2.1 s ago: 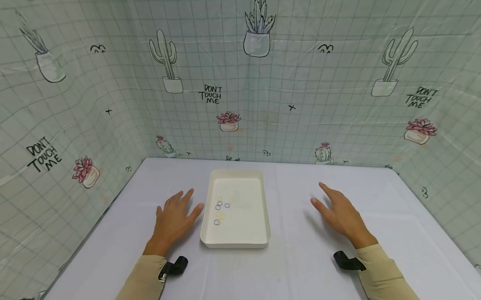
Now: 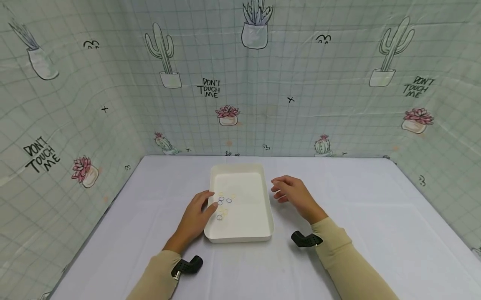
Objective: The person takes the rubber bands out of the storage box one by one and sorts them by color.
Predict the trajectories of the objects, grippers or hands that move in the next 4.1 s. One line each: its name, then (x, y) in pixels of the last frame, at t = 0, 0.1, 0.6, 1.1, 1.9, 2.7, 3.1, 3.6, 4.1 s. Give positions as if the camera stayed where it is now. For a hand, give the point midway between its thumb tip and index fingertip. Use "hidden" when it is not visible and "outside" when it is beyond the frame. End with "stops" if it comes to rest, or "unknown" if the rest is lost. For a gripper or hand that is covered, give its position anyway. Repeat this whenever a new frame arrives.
yellow rubber band: (232, 196) (232, 196) (232, 196) (232, 196) (232, 196) (232, 195) (233, 192) (235, 184) (251, 183)
right hand: (273, 182) (271, 181) (260, 177) (241, 183) (237, 191) (236, 194) (236, 190) (237, 182) (253, 179)

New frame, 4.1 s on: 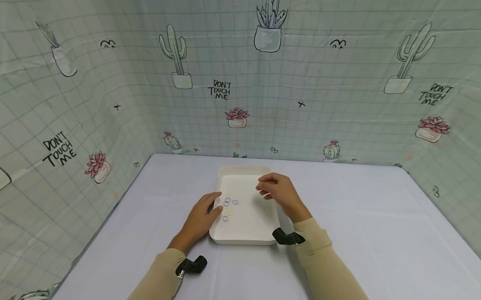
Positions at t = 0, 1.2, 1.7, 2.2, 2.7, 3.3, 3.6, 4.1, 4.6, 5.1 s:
yellow rubber band: (258, 186) (285, 186) (290, 189) (292, 191) (289, 194) stops
right hand: (260, 181) (287, 183) (292, 185) (294, 188) stops

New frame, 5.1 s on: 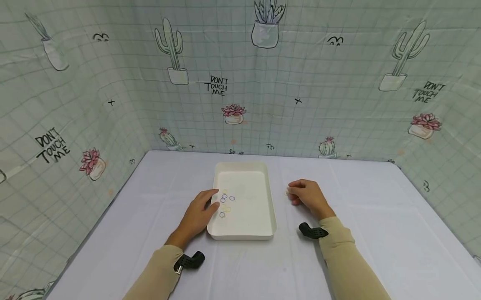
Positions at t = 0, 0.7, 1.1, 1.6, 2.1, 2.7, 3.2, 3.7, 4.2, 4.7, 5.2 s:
right hand: (290, 187) (287, 185) (281, 183) (276, 181) (268, 177) (254, 176) (245, 177) (234, 181) (227, 186) (226, 188) (226, 189)

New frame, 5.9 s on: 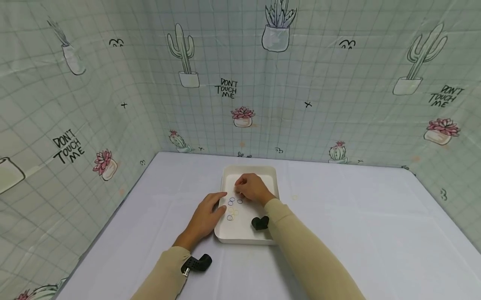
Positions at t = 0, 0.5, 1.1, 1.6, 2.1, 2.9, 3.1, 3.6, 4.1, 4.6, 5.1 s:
yellow rubber band: (235, 187) (237, 177) (257, 181) (273, 187) (284, 186) (304, 189) (305, 190) (308, 191) (304, 195) stops
right hand: (238, 187) (240, 175) (260, 179) (274, 184) (286, 184) (306, 184) (307, 186) (309, 188) (305, 193) stops

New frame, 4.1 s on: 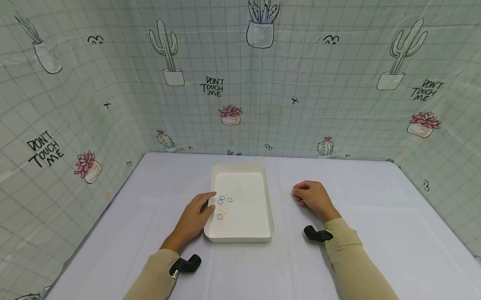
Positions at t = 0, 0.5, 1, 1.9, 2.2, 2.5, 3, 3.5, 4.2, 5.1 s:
right hand: (294, 189) (294, 190) (295, 191) (294, 191) (294, 192) (294, 192) (295, 188) (298, 185) (298, 183) (288, 179)

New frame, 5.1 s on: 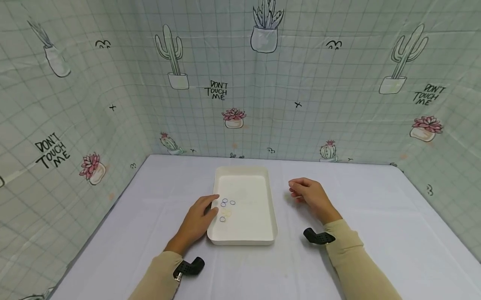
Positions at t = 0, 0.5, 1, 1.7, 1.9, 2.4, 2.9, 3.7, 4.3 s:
right hand: (291, 182) (281, 177) (268, 177) (251, 179) (247, 180) (242, 183) (239, 186) (232, 206) (232, 209)

